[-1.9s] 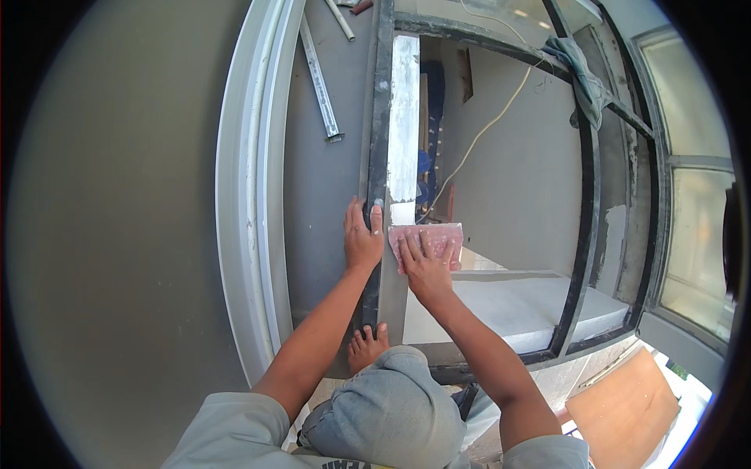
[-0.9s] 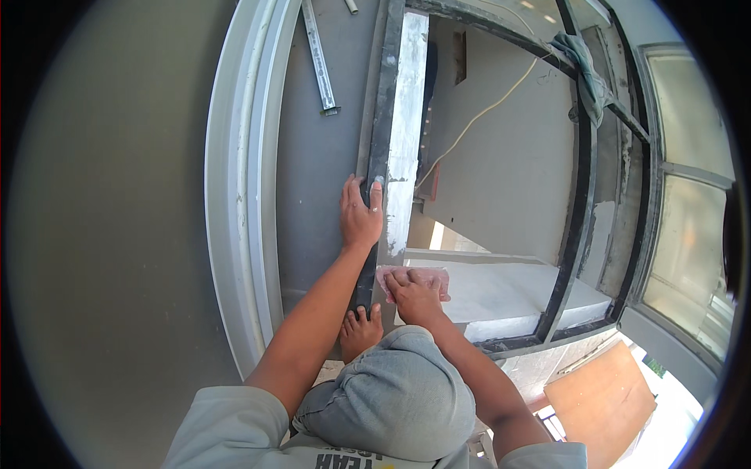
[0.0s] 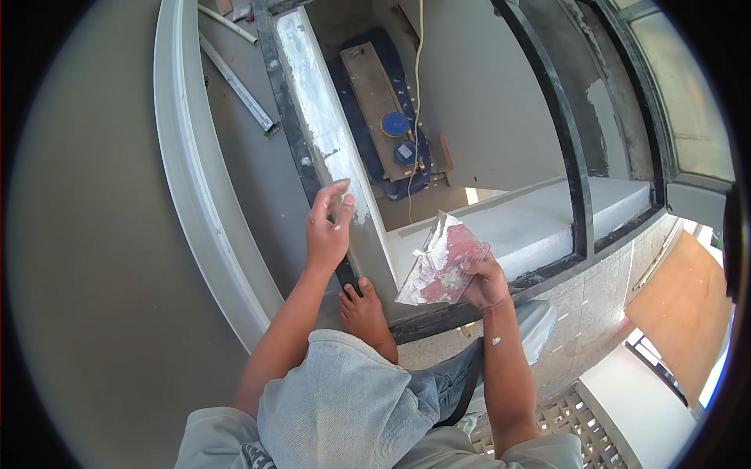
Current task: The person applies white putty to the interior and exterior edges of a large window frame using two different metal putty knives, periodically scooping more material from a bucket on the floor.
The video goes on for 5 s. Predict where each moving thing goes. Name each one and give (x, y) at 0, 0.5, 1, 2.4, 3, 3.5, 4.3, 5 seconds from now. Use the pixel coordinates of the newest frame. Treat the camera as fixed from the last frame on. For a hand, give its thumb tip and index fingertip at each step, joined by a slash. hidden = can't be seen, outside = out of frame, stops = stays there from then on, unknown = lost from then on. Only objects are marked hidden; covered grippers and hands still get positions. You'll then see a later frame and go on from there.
wide red putty scraper: (444, 261) (406, 252) (406, 265) (398, 310) (364, 232) (395, 300) (362, 187) (378, 253)
left hand: (353, 199)/(343, 186) (394, 283)/(394, 275) (337, 238)/(358, 253) (336, 198)/(301, 188) (326, 197)/(302, 188) (328, 197)/(304, 188) (327, 197)/(306, 189) (323, 198)/(300, 191)
right hand: (465, 266)/(453, 241) (454, 263)/(457, 232) (411, 273)/(413, 264) (422, 315)/(416, 310) (386, 233)/(386, 230) (418, 308)/(415, 304) (379, 199)/(378, 191) (386, 263)/(386, 253)

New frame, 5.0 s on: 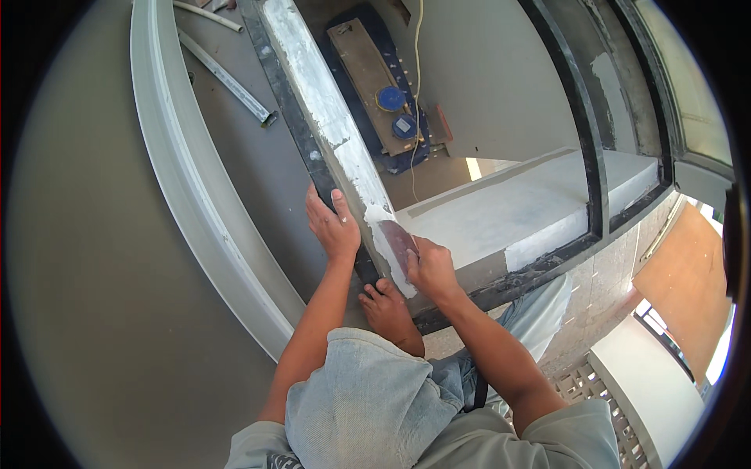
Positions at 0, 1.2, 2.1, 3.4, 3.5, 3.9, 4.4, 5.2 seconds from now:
wide red putty scraper: (399, 244) (397, 169) (374, 192) (380, 81) (379, 99) (360, 156) (363, 52) (414, 210)
right hand: (408, 255)/(407, 244) (407, 169)/(412, 159) (393, 197)/(394, 194) (382, 76)/(390, 69) (382, 96)/(386, 88) (378, 158)/(376, 149) (363, 42)/(365, 35) (413, 197)/(413, 192)

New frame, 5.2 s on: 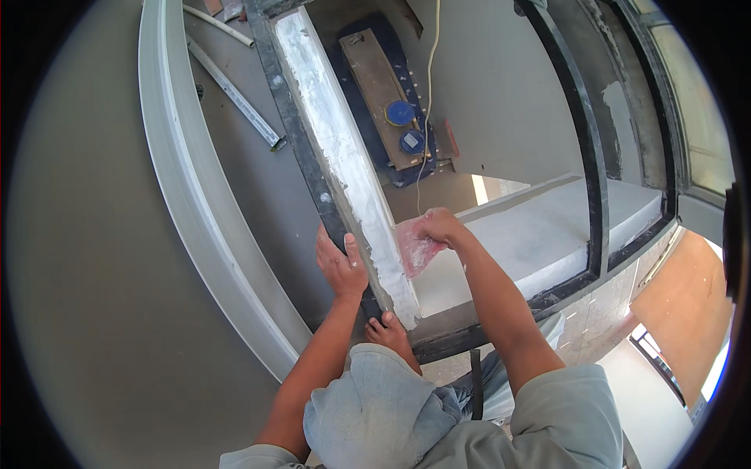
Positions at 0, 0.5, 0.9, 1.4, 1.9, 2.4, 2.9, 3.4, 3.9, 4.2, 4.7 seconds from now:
wide red putty scraper: (418, 244) (383, 141) (417, 256) (448, 275) (444, 280) (420, 294) (449, 297) (449, 268) (437, 311) (435, 296) (473, 278)
left hand: (352, 236)/(322, 224) (351, 234)/(320, 224) (346, 235)/(315, 225) (345, 233)/(314, 222) (346, 230)/(315, 221) (347, 232)/(319, 221) (349, 231)/(319, 221) (347, 232)/(318, 221) (337, 226)/(309, 216) (339, 224)/(312, 214) (309, 207)/(288, 193)
right hand: (418, 231)/(418, 225) (388, 134)/(387, 135) (417, 248)/(417, 244) (456, 272)/(462, 247) (446, 269)/(450, 261) (418, 264)/(420, 269) (456, 272)/(454, 269) (453, 259)/(456, 253) (458, 322)/(457, 307) (450, 314)/(449, 300) (480, 290)/(495, 267)

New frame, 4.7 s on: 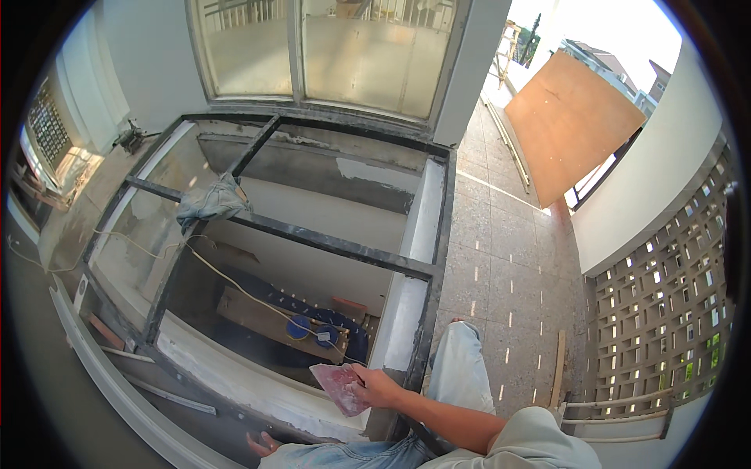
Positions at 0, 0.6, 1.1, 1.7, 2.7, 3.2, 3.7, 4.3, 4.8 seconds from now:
wide red putty scraper: (340, 387) (375, 360) (484, 266) (551, 280) (576, 397) (536, 458) (552, 454) outside (484, 445)
narrow putty knife with yellow-green handle: hidden hidden hidden hidden hidden (447, 400) (447, 400) (455, 391) (511, 316)
small white putty bucket: hidden hidden (429, 396) (429, 396) (429, 396) (429, 396) (429, 396) (442, 398) (490, 331)
left hand: (261, 431)/(247, 432) (243, 430)/(233, 431) outside (459, 460)/(459, 461) (593, 379)/(582, 375) (557, 451)/(547, 449) (560, 456)/(559, 459) outside (487, 459)/(486, 463)
right hand: (351, 388)/(348, 369) (385, 350)/(377, 351) (498, 280)/(488, 270) (553, 275)/(555, 283) (589, 370)/(587, 375) (501, 352)/(502, 353) (465, 369)/(463, 367) (461, 374)/(452, 364) (507, 322)/(503, 325)

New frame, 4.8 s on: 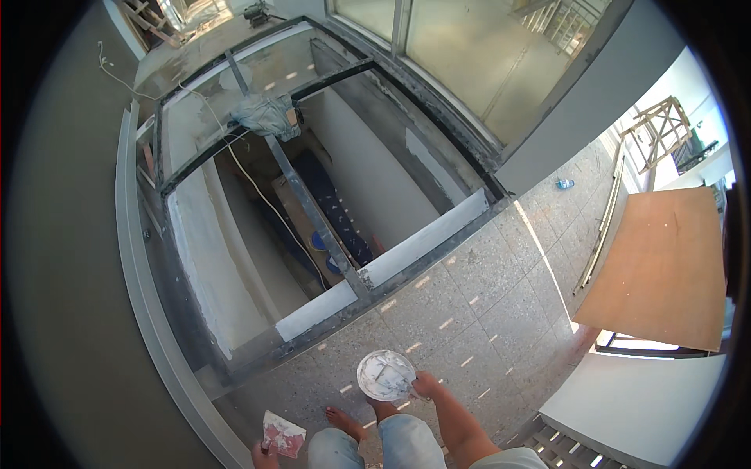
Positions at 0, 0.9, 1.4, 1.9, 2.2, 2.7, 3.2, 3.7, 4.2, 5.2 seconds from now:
wide red putty scraper: (283, 435) (276, 333) (271, 234) (254, 284) (257, 192) (304, 133) (366, 133) (382, 139) (321, 122) (320, 146)
narrow putty knife with yellow-green handle: (402, 385) (509, 287) (519, 231) (517, 223) (520, 223) (464, 171) (416, 161) (433, 157) (354, 164) (354, 178)
small white putty bucket: (385, 375) (497, 275) (495, 229) (491, 223) (496, 217) (446, 171) (405, 162) (431, 158) (349, 155) (341, 176)
left hand: (272, 443)/(270, 444) (256, 341)/(257, 346) (253, 264)/(252, 268) (262, 295)/(251, 298) (270, 209)/(264, 208) (311, 143)/(314, 150) (363, 142)/(373, 150) (381, 148)/(387, 158) (329, 133)/(328, 141) (320, 157)/(320, 163)
right hand: (413, 383)/(412, 381) (502, 314)/(496, 317) (508, 263)/(508, 267) (508, 248)/(507, 252) (509, 250)/(506, 256) (466, 206)/(463, 210) (426, 198)/(422, 203) (445, 203)/(439, 207) (370, 195)/(371, 202) (365, 214)/(363, 210)

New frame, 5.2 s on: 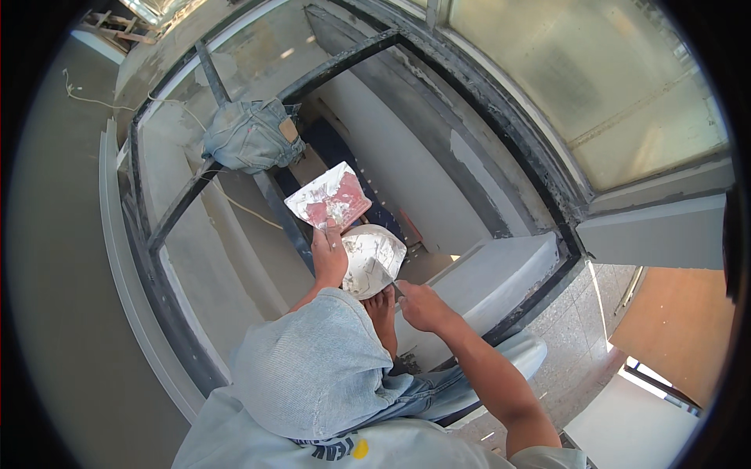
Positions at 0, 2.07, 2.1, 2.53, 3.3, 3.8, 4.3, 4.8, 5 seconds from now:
wide red putty scraper: (329, 198) (193, 197) (208, 195) (351, 212) (341, 186) (391, 237) (381, 252) (371, 245) (380, 231)
narrow putty knife with yellow-green handle: (392, 285) (442, 237) (444, 233) (417, 187) (424, 252) (424, 237) (426, 256) (426, 264) (454, 223)
small white putty bucket: (368, 260) (225, 142) stops
left hand: (332, 222)/(333, 221) (184, 222)/(181, 224) (194, 220)/(189, 221) (311, 191)/(313, 181) (300, 172)/(302, 161) (365, 202)/(371, 191) (364, 223)/(368, 213) (355, 219)/(361, 210) (359, 206)/(366, 200)
right hand: (405, 298)/(401, 287) (452, 258)/(438, 251) (450, 253)/(437, 243) (414, 213)/(408, 195) (439, 261)/(423, 246) (439, 239)/(422, 252) (436, 253)/(436, 269) (437, 257)/(438, 270) (455, 240)/(448, 232)

